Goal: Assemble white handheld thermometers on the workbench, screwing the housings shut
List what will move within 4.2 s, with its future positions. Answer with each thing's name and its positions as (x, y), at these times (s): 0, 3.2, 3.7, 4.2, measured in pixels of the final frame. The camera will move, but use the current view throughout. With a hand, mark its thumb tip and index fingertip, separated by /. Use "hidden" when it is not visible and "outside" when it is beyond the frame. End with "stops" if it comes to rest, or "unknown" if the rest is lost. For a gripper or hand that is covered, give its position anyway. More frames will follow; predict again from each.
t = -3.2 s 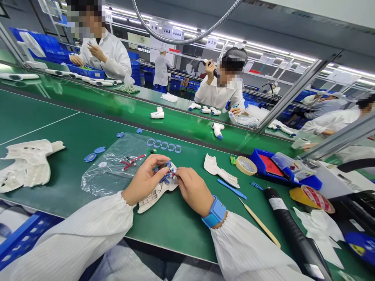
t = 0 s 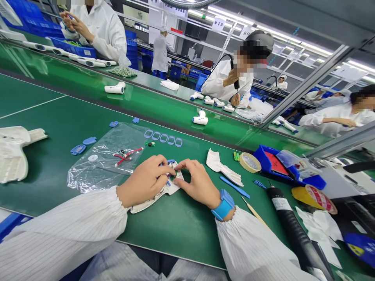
white thermometer housing half with circuit board and blue display: (158, 193) hidden (180, 195) (182, 199)
black corded electric screwdriver: (295, 233) (300, 148) (307, 143) (325, 173)
right hand: (176, 180)/(175, 171) (297, 134)/(299, 138) (307, 133)/(313, 135) (344, 158)/(321, 153)

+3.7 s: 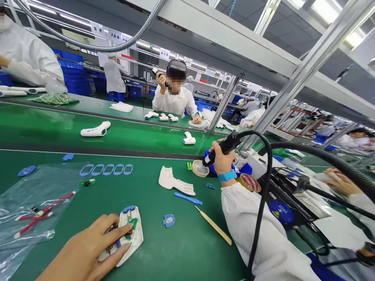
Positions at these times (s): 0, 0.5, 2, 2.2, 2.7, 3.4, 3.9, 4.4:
white thermometer housing half with circuit board and blue display: (123, 240) (124, 245) stops
black corded electric screwdriver: (221, 150) (216, 177) (178, 187) (179, 188) (185, 186) (174, 191) (179, 189) (181, 190)
left hand: (125, 245)/(132, 228) (127, 243)/(133, 232) (126, 241)/(133, 232) (126, 240)/(133, 231) (126, 241)/(132, 234) (126, 240)/(130, 236) (125, 239)/(133, 232) (125, 239)/(133, 231)
right hand: (218, 143)/(224, 143) (212, 169)/(208, 165) (171, 175)/(170, 174) (173, 175)/(171, 175) (181, 171)/(178, 172) (175, 171)/(172, 176) (179, 171)/(176, 175) (179, 173)/(176, 175)

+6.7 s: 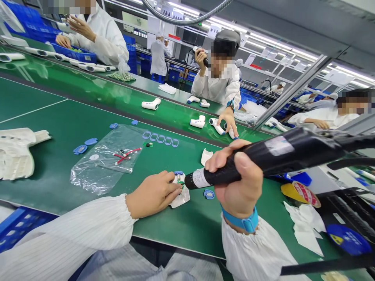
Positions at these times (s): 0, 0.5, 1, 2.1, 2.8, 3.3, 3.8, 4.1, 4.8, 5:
white thermometer housing half with circuit board and blue display: (177, 194) (176, 195) (176, 196) (175, 195) (175, 196) (176, 196) (176, 193) (172, 197) (181, 182) (177, 172)
black corded electric screwdriver: (255, 162) (250, 163) (251, 163) (238, 168) (232, 171) (214, 163) (286, 183) (311, 237) (287, 228) (287, 228)
left hand: (179, 190)/(177, 193) (178, 191)/(176, 193) (178, 191)/(177, 192) (179, 197)/(179, 190) (178, 197)/(177, 191) (178, 198)/(180, 189) (178, 197)/(182, 188) (173, 193)/(176, 167) (179, 182)/(179, 163) (178, 174)/(181, 157)
right hand: (233, 154)/(235, 148) (236, 156)/(234, 149) (235, 157)/(233, 150) (216, 166)/(219, 155) (204, 170)/(210, 159) (190, 162)/(197, 158) (260, 185)/(256, 167) (294, 234)/(297, 219) (242, 215)/(237, 198) (184, 178)/(183, 165)

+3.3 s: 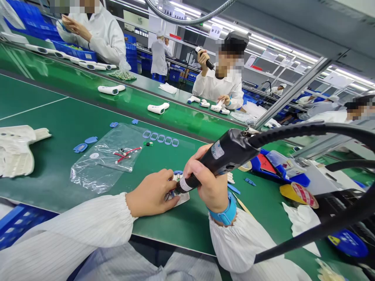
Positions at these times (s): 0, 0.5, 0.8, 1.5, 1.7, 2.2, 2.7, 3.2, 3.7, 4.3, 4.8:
white thermometer housing half with circuit board and blue display: (176, 195) (176, 192) (172, 196) (182, 181) (177, 171) (179, 184) (182, 175) (181, 172) (180, 172) (181, 170) (178, 172)
black corded electric screwdriver: (214, 162) (285, 183) (310, 237) (285, 228) stops
left hand: (178, 197)/(180, 189) (178, 196)/(182, 187) (173, 192)/(176, 166) (180, 181)/(180, 163) (179, 173)/(181, 156) (175, 160)/(181, 157) (187, 162)/(188, 160) (186, 161)/(191, 158) (181, 163)/(187, 160) (180, 152)/(183, 156) (181, 154)/(183, 158)
right hand: (191, 161)/(198, 157) (261, 184)/(257, 167) (293, 234)/(296, 219) (241, 215)/(236, 198) (185, 177)/(184, 164) (179, 181)/(179, 165) (186, 178)/(188, 164) (189, 170)/(185, 161) (188, 169)/(184, 161) (188, 169)/(190, 156) (188, 169)/(184, 167)

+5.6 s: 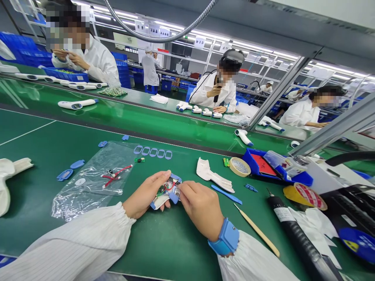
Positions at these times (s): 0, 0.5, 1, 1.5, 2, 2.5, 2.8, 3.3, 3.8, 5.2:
white thermometer housing half with circuit board and blue display: (169, 192) (170, 192) (168, 192) (171, 188) (169, 188) (171, 189) (169, 188) (168, 187) (173, 183) (178, 184)
white thermometer cover shell: (213, 176) (213, 176) (213, 176) (213, 176) (213, 176) (213, 176) (213, 176) (213, 176) (213, 176) (175, 192)
left hand: (173, 171)/(174, 179) (174, 171)/(175, 178) (172, 172)/(173, 177) (174, 181)/(176, 175) (177, 190)/(177, 178) (172, 173)/(174, 175) (169, 172)/(169, 176) (173, 180)/(171, 178) (171, 176)/(170, 176) (164, 167)/(175, 168)
right hand: (183, 190)/(179, 191) (184, 188)/(180, 191) (182, 198)/(174, 191) (180, 190)/(178, 179) (182, 190)/(175, 183) (176, 188)/(178, 174) (176, 197)/(175, 182) (177, 195)/(175, 188) (216, 177)/(217, 169) (194, 197)/(187, 191)

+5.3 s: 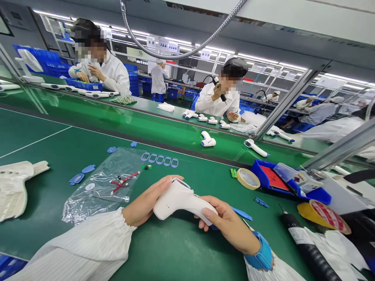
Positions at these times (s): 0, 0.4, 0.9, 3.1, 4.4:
white thermometer housing half with circuit board and blue display: (186, 194) (189, 192) (181, 190) (182, 186) hidden
white thermometer cover shell: (183, 203) (186, 198) (181, 201) (178, 193) hidden
left hand: (172, 178)/(183, 178) (181, 194)/(180, 174) (180, 206)/(181, 184) (192, 190)/(189, 176) unknown
right hand: (202, 207)/(195, 204) (198, 207)/(200, 199) (183, 203)/(184, 188) (213, 192)/(208, 181) unknown

